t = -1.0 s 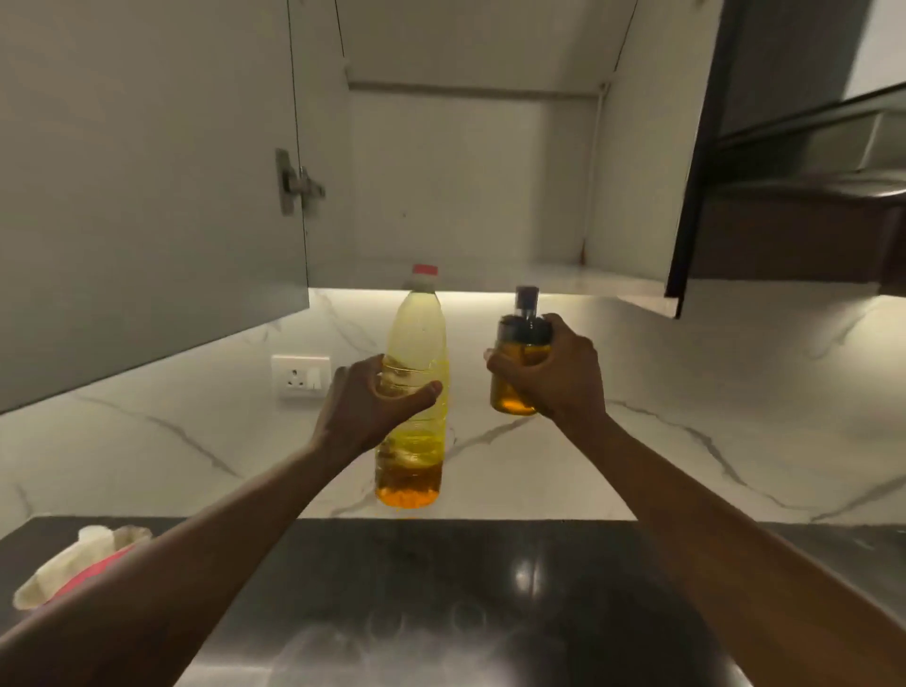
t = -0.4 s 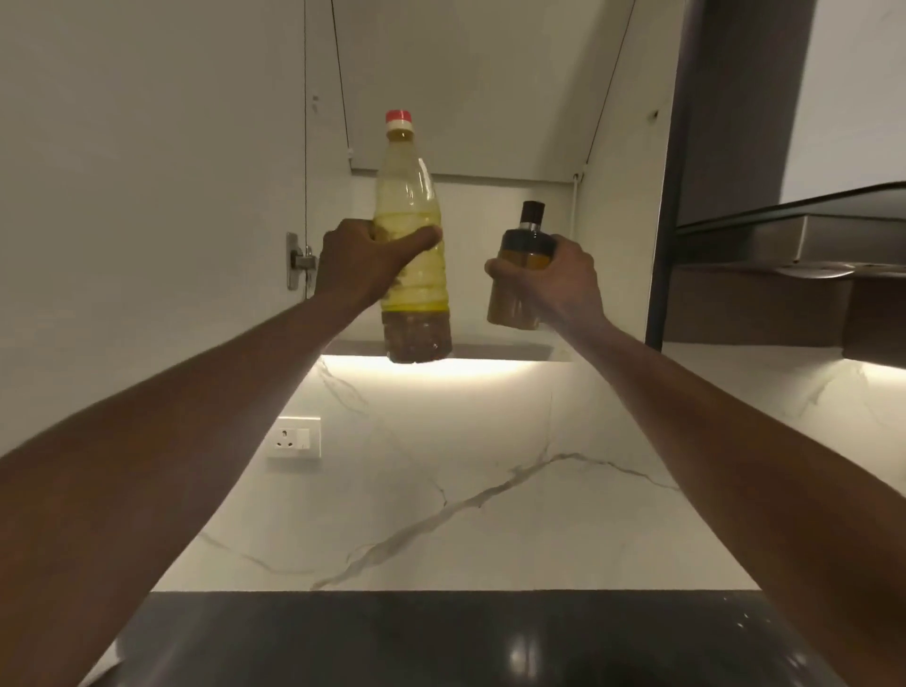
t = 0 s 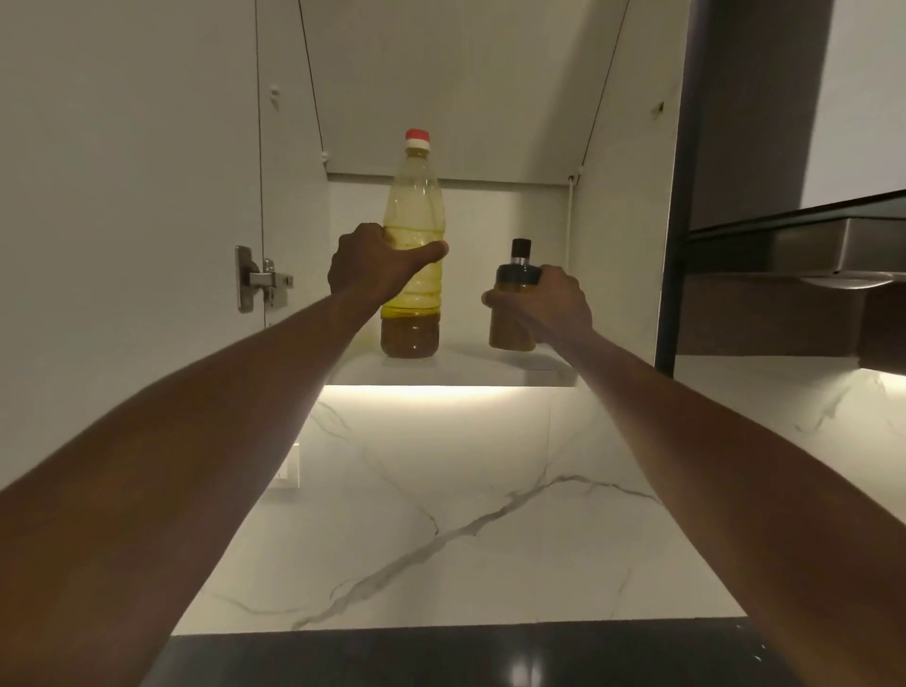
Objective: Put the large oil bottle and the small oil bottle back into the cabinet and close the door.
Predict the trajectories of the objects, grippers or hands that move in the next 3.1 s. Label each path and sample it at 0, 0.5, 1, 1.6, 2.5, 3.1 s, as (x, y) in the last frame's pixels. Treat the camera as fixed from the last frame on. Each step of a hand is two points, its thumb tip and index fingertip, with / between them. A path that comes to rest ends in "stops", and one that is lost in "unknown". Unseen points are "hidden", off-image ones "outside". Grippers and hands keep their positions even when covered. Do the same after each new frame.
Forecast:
small oil bottle with black cap: (515, 300) (552, 336) (552, 336) (552, 336) hidden hidden
brown cabinet door with paper signs: (127, 191) (127, 191) (127, 191) (127, 191) (442, 51) (442, 128)
left hand: (449, 238)/(399, 249) (439, 288)/(368, 224) (293, 2)/outside unknown
right hand: (486, 297)/(518, 283) (488, 289)/(545, 264) (392, 138)/outside unknown

